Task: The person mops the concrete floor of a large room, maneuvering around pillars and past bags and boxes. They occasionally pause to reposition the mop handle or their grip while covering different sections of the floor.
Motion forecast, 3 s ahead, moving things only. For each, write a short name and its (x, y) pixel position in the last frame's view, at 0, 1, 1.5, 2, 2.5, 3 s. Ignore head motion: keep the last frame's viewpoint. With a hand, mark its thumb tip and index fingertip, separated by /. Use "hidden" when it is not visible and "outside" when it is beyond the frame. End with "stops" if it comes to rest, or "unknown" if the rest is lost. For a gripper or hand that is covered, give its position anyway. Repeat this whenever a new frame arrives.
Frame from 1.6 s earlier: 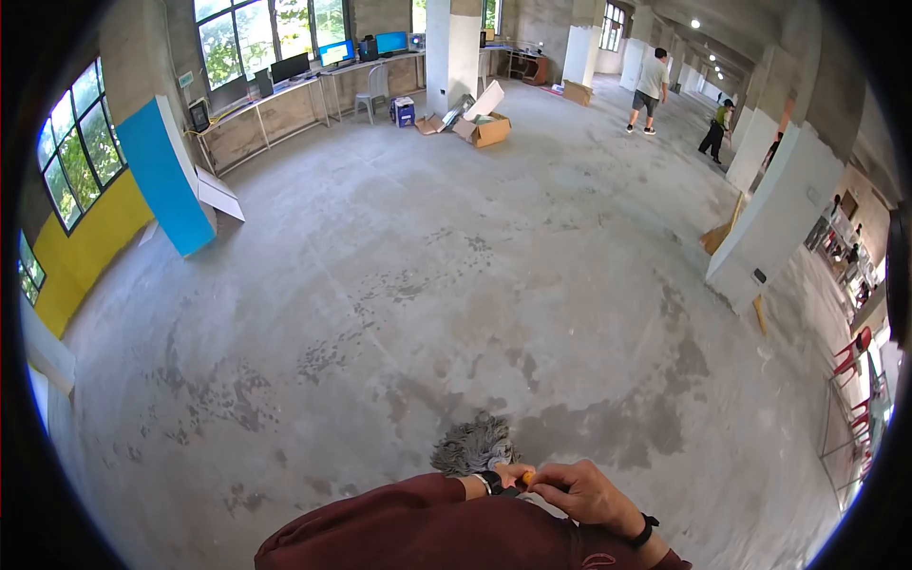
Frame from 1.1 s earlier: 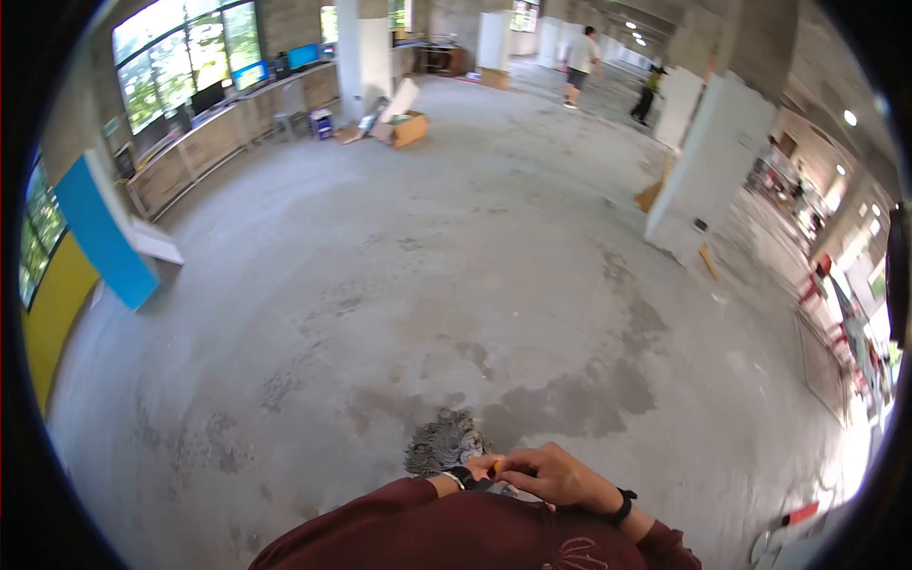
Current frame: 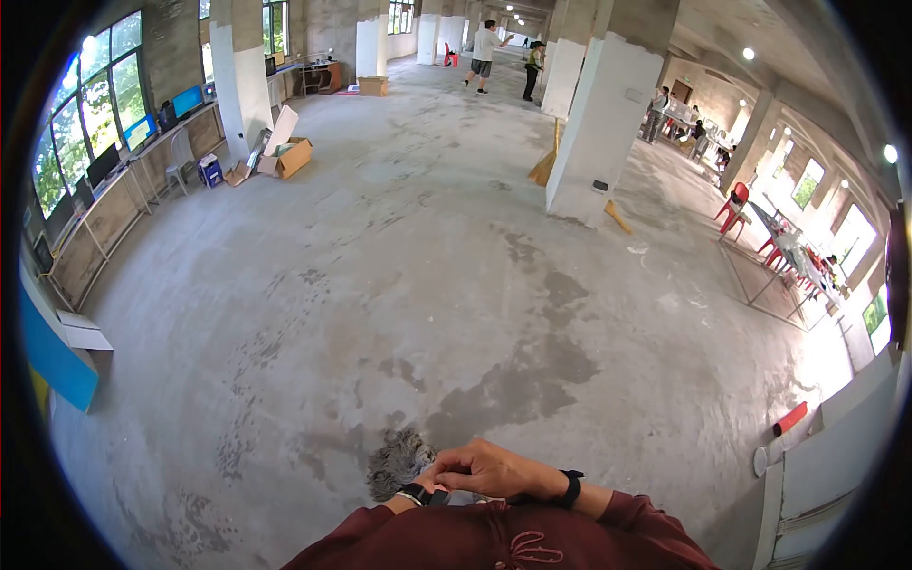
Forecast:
right hand: (445, 481)/(436, 483) (448, 476)/(441, 477) (449, 478)/(447, 481) (451, 482)/(448, 485) (456, 486)/(453, 489) (460, 491)/(457, 493)

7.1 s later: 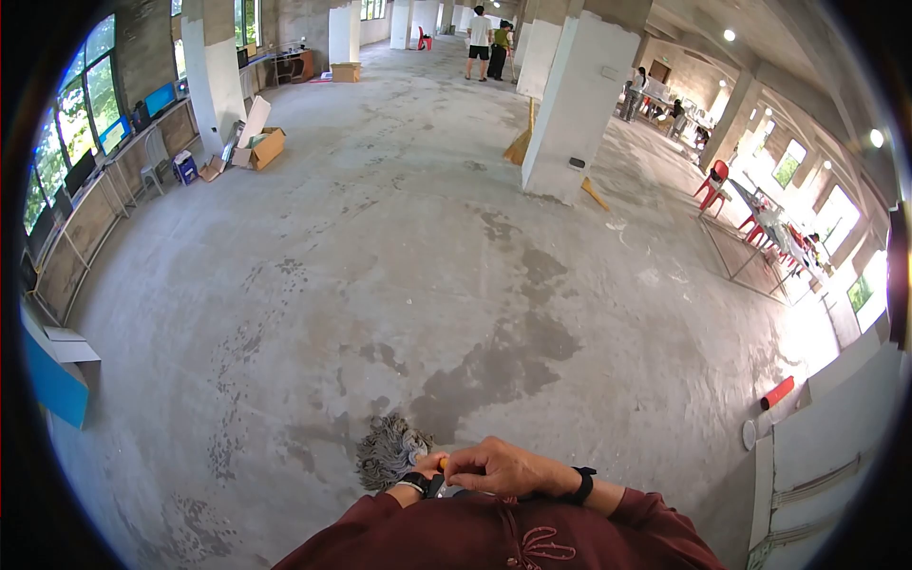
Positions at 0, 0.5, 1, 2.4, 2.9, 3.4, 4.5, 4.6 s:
string mop with yellow handle: (399, 452) (399, 450) (398, 453) (396, 455) (395, 456) (396, 455) (320, 529) (316, 503)
left hand: (453, 458)/(454, 458) (456, 459)/(457, 458) (464, 456)/(465, 456) (465, 456)/(467, 456) (458, 457)/(461, 458) (446, 451)/(448, 451) (338, 514)/(340, 517) (342, 492)/(344, 495)
right hand: (457, 481)/(452, 480) (457, 483)/(453, 481) (457, 485)/(451, 483) (454, 488)/(448, 487) (452, 487)/(446, 487) (457, 475)/(451, 475) (339, 487)/(344, 490) (349, 454)/(351, 458)

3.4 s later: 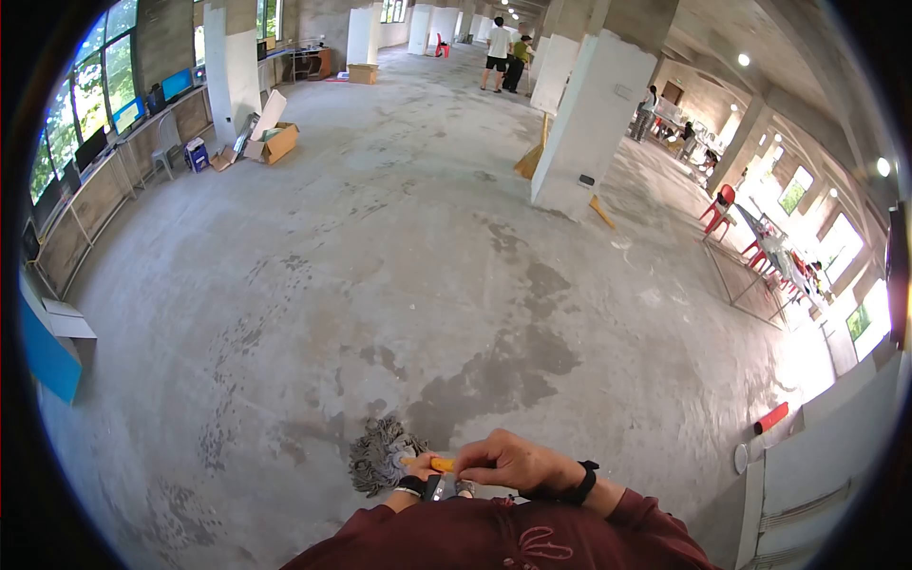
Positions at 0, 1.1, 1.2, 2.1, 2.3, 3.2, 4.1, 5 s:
string mop with yellow handle: (396, 456) (312, 525) (311, 499) (366, 250) (332, 239) (266, 259) (376, 162) (276, 195)
left hand: (443, 457)/(445, 457) (329, 512)/(331, 515) (334, 491)/(337, 494) (389, 288)/(388, 290) (354, 296)/(353, 283) (270, 306)/(269, 305) (390, 202)/(386, 203) (276, 241)/(276, 239)
right hand: (464, 476)/(457, 477) (341, 484)/(345, 488) (354, 452)/(355, 456) (343, 217)/(339, 214) (319, 181)/(314, 182) (297, 181)/(296, 188) (357, 113)/(356, 112) (308, 132)/(306, 137)

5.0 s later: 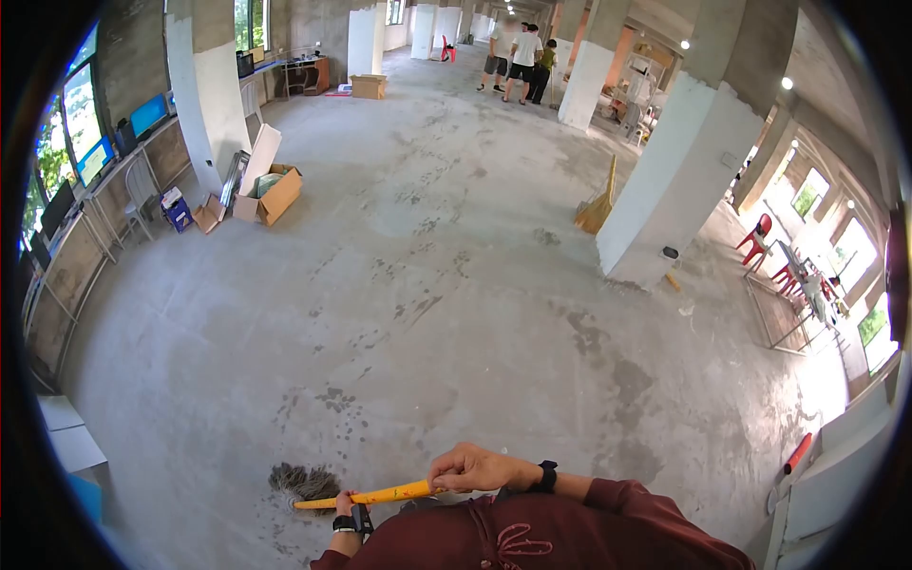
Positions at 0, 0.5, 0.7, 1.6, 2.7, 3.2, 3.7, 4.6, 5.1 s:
string mop with yellow handle: (356, 497) (379, 464) (388, 450) (472, 419) (441, 417) (440, 412) (448, 417) (444, 416) (453, 404)
left hand: (349, 487)/(349, 490) (379, 456)/(379, 459) (404, 445)/(406, 449) (459, 413)/(456, 415) (432, 431)/(435, 419) (507, 438)/(510, 415) (512, 451)/(522, 431) (519, 440)/(517, 427) (519, 426)/(519, 417)
right hand: (439, 482)/(436, 490) (471, 455)/(466, 459) (506, 455)/(498, 457) (577, 443)/(567, 443) (504, 427)/(497, 430) (496, 421)/(484, 408) (506, 447)/(483, 420) (514, 444)/(491, 404) (512, 422)/(492, 394)

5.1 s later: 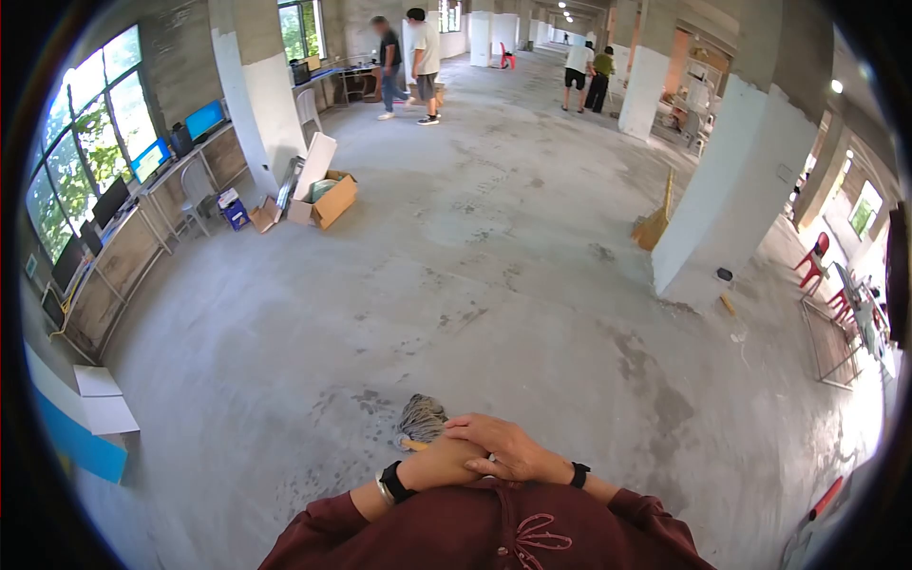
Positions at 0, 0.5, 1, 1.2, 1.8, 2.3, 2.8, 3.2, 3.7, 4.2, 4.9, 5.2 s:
string mop with yellow handle: (420, 433) (420, 427) (397, 434) (391, 438) (386, 441) (383, 445) (383, 453) (385, 459) (388, 467) (397, 457) (459, 450) (553, 439)
left hand: (489, 465)/(494, 455) (494, 454)/(499, 446) (488, 449)/(494, 438) (482, 448)/(489, 442) (480, 453)/(489, 444) (483, 455)/(490, 449) (483, 463)/(489, 457) (486, 469)/(495, 462) (481, 451)/(480, 440) (464, 446)/(464, 441) (470, 459)/(467, 449) (566, 452)/(564, 443)
right hand: (468, 463)/(454, 432) (473, 452)/(456, 427) (461, 448)/(445, 425) (458, 448)/(441, 426) (455, 452)/(438, 431) (458, 455)/(438, 436) (455, 464)/(438, 443) (459, 471)/(443, 450) (489, 448)/(478, 423) (441, 479)/(435, 460) (509, 476)/(516, 474) (607, 484)/(619, 480)

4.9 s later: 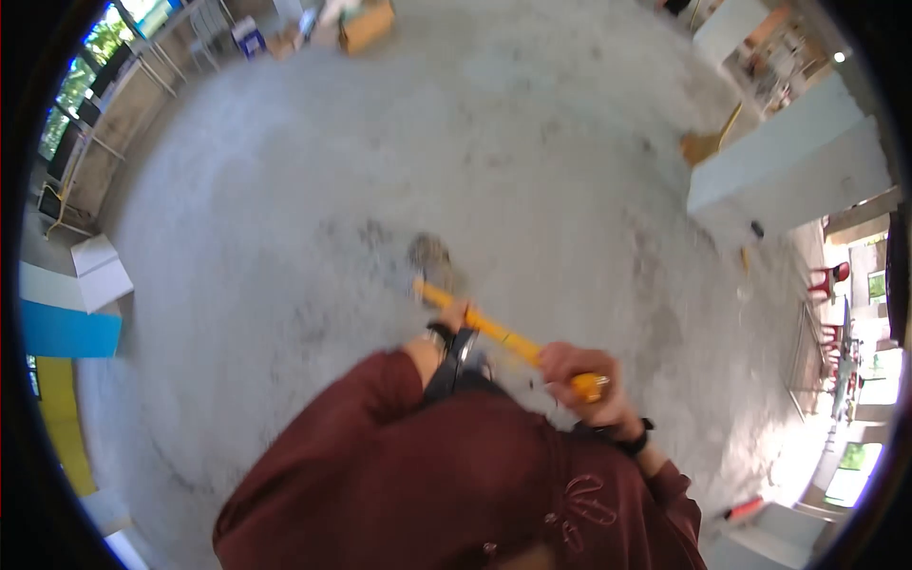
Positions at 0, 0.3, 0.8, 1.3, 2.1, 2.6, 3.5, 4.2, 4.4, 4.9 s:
string mop with yellow handle: (477, 321) (582, 333) (638, 325) (524, 218) (730, 293) (764, 272) (678, 137) (790, 211) (791, 208) (752, 165)
left hand: (477, 327)/(475, 314) (578, 346)/(579, 334) (622, 328)/(623, 335) (475, 227)/(474, 232) (686, 311)/(686, 315) (728, 298)/(727, 302) (632, 152)/(636, 155) (758, 238)/(757, 245) (765, 239)/(765, 242) (721, 183)/(724, 187)
right hand: (556, 388)/(565, 387) (655, 426)/(669, 425) (706, 420)/(712, 416) (636, 233)/(632, 238) (810, 320)/(809, 325) (819, 263)/(823, 256) (758, 159)/(755, 158) (838, 199)/(839, 194) (833, 192)/(833, 188) (804, 167)/(803, 167)

